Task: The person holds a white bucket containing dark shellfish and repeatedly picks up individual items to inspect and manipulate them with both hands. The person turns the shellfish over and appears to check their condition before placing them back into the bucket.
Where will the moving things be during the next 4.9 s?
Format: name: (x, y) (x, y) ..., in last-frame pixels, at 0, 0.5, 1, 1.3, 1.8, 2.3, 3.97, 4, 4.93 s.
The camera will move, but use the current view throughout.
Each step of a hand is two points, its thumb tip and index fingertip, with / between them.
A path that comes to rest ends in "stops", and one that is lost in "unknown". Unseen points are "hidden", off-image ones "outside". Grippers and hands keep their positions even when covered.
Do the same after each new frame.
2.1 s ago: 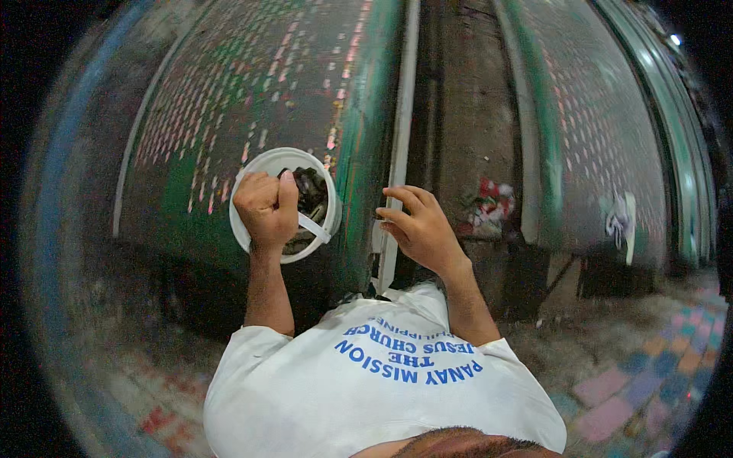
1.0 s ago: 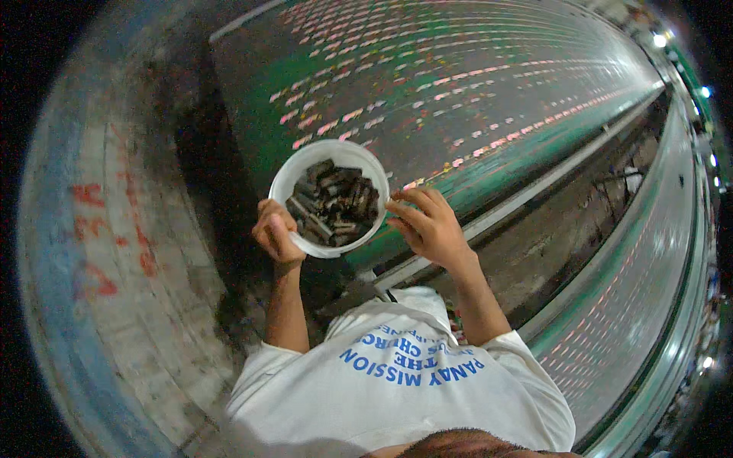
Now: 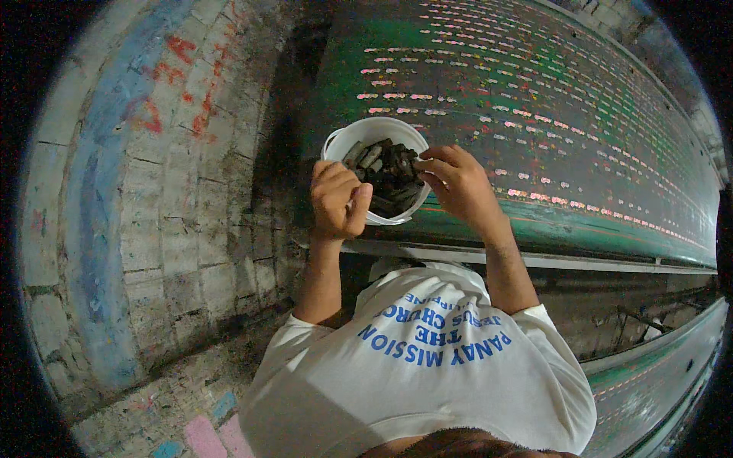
white plastic bucket of dark pieces: (378, 171) (375, 171) (374, 168) (374, 166) (374, 165) (376, 166) (372, 172) (372, 171) (595, 211)
dark tubular shell-like piece: hidden hidden hidden hidden hidden (453, 101) (393, 175) (396, 178) (603, 210)
left hand: (369, 184)/(358, 196) (330, 168)/(347, 175) (330, 161)/(329, 181) (360, 201)/(344, 205) (372, 174)/(357, 188) (369, 178)/(352, 193) (360, 186)/(342, 208) (360, 184)/(343, 207) (606, 209)/(594, 219)
right hand: (428, 179)/(420, 168) (391, 161)/(374, 150) (379, 156)/(374, 148) (378, 160)/(367, 148) (379, 158)/(372, 144) (462, 117)/(461, 102) (388, 185)/(393, 174) (391, 187)/(396, 177) (590, 210)/(598, 199)

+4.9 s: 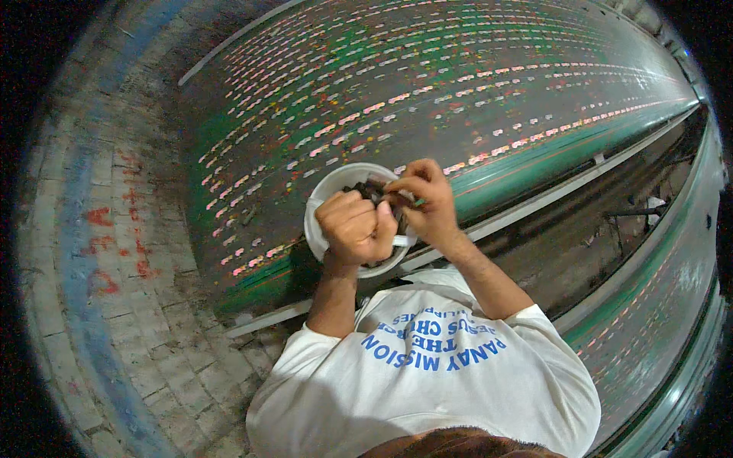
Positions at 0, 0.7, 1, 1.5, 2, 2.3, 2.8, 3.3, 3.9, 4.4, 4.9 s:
white plastic bucket of dark pieces: (360, 220) (433, 185) (433, 184) (429, 185) (429, 189) (430, 190) (429, 188) (433, 189) (428, 189) (433, 185) (435, 188)
dark tubular shell-like piece: (396, 198) (459, 166) (437, 182) (425, 187) (426, 186) (437, 184) (448, 172) (459, 134) (440, 136) stops
left hand: (381, 202)/(364, 229) (476, 187)/(451, 157) (465, 189)/(437, 171) (447, 193)/(425, 181) (442, 186)/(423, 189) (428, 170)/(428, 161) (450, 182)/(445, 163) (451, 180)/(432, 165) (442, 190)/(421, 205) (443, 187)/(427, 202) (442, 195)/(425, 212)
right hand: (396, 201)/(391, 186) (478, 165)/(477, 151) (461, 177)/(455, 162) (449, 187)/(446, 176) (451, 192)/(443, 193) (460, 180)/(445, 190) (467, 168)/(458, 166) (467, 126)/(460, 124) (461, 156)/(462, 146) (434, 184)/(432, 179) (416, 190)/(419, 188)

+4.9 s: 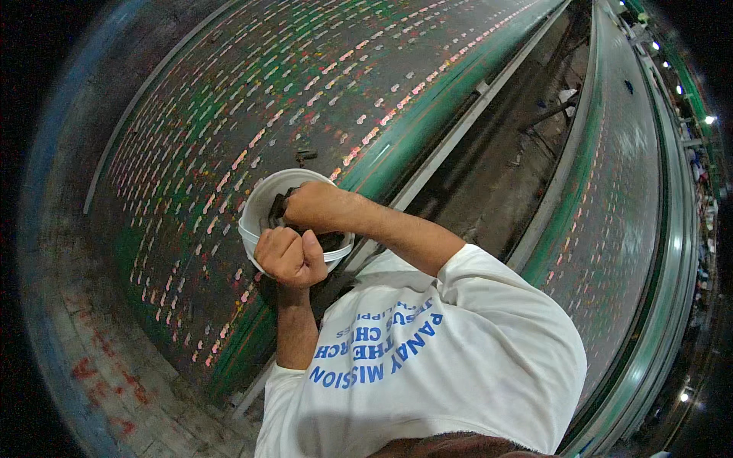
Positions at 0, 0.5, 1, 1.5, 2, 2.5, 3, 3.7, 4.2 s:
white plastic bucket of dark pieces: (298, 224) (294, 217) (296, 219) (304, 201) (419, 93) (465, 64) (471, 58) (468, 58) (465, 62)
dark tubular shell-like piece: hidden hidden hidden hidden (370, 127) (429, 69) (436, 66) (444, 64) (443, 65)
left hand: (306, 229)/(302, 250) (306, 229)/(300, 244) (290, 236)/(288, 254) (303, 208)/(302, 232) (412, 85)/(411, 110) (463, 64)/(463, 70) (470, 49)/(459, 36) stops
right hand: (302, 221)/(304, 217) (302, 234)/(306, 230) (309, 240)/(308, 235) (298, 223)/(294, 214) (409, 97)/(400, 91) (462, 50)/(458, 45) (473, 41)/(469, 41) (476, 38)/(469, 34) (474, 43)/(470, 43)

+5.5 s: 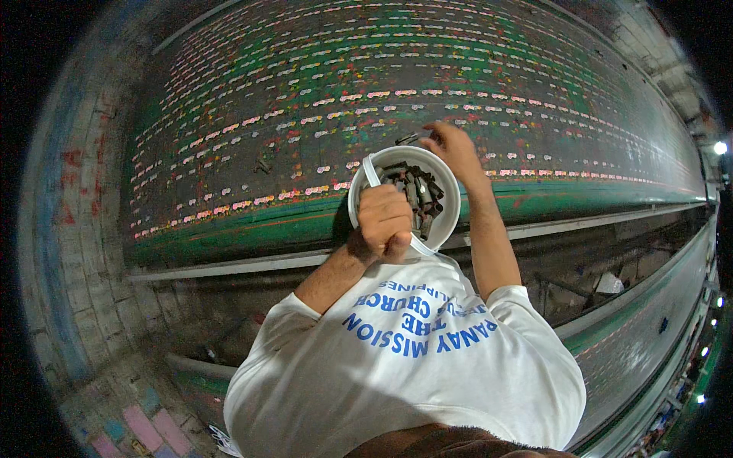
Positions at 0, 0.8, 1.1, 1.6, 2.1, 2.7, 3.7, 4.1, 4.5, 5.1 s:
white plastic bucket of dark pieces: (404, 203) (400, 198) (407, 198) (436, 206) (433, 202) (426, 194) (602, 193) (596, 192) (590, 190) (599, 190)
dark tubular shell-like piece: hidden hidden hidden (446, 197) (431, 177) (436, 173) (616, 191) (614, 185) stops
left hand: (414, 234)/(398, 232) (409, 239)/(392, 237) (416, 242)/(395, 237) (465, 224)/(437, 210) (461, 212)/(422, 201) (444, 194)/(405, 202) (613, 193)/(601, 194) (612, 194)/(616, 173) (597, 179)/(605, 169) (609, 187)/(613, 175)
right hand: (423, 140)/(428, 129) (375, 189)/(383, 174) (376, 199)/(378, 190) (475, 179)/(464, 182) (449, 173)/(437, 169) (449, 198)/(436, 192) (616, 193)/(618, 183) (622, 187)/(615, 173) (618, 180)/(611, 169) (620, 180)/(612, 180)

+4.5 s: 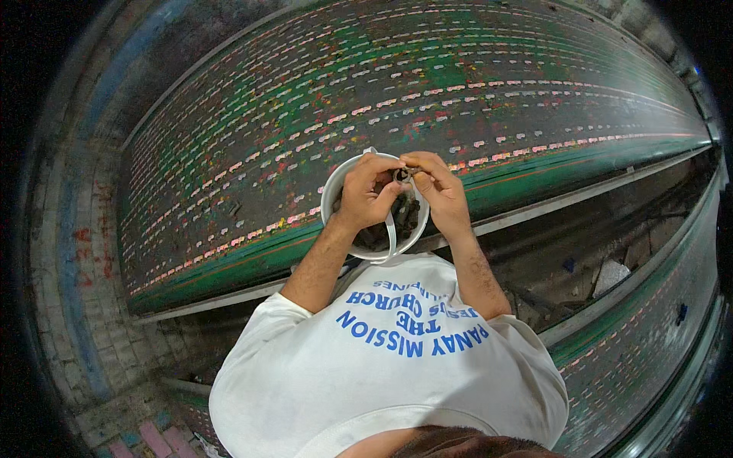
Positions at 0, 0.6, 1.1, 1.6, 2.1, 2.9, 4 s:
dark tubular shell-like piece: (403, 175) (405, 179) (398, 179) (402, 180) (401, 178) (389, 180) (413, 185)
left hand: (397, 184)/(398, 165) (406, 190)/(405, 170) (402, 191)/(396, 169) (404, 190)/(400, 171) (403, 189)/(399, 170) (394, 190)/(388, 177) (421, 208)/(401, 201)
right hand: (414, 174)/(404, 161) (419, 172)/(418, 176) (408, 178)/(410, 166) (413, 181)/(417, 170) (415, 179)/(417, 169) (401, 189)/(408, 174) (433, 161)/(420, 167)

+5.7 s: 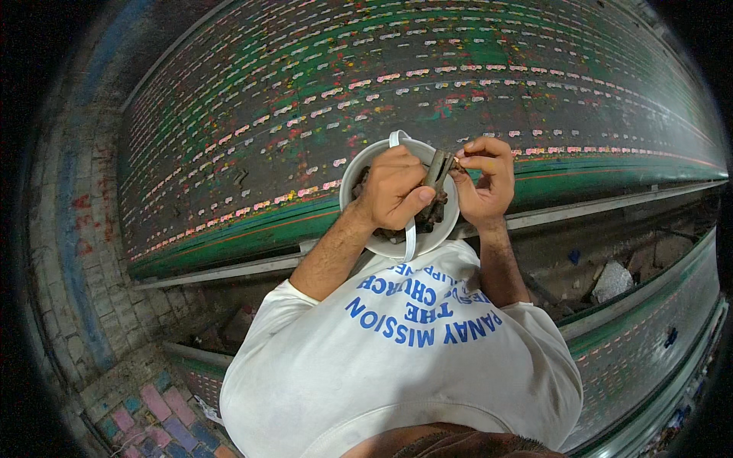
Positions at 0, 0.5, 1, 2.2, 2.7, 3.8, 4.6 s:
dark tubular shell-like piece: (439, 172) (441, 169) (444, 174) (442, 171) (486, 141) (411, 103) (411, 103)
left hand: (436, 194)/(416, 194) (431, 188)/(414, 190) (434, 190)/(419, 190) (432, 190)/(413, 189) (431, 185)/(422, 189) (366, 150)/(378, 161) (382, 178)/(387, 186)
right hand: (447, 168)/(461, 160) (448, 174)/(465, 158) (466, 165)/(460, 171) (456, 166)/(462, 165) (487, 126)/(486, 130) (412, 179)/(410, 167) (391, 179)/(389, 162)

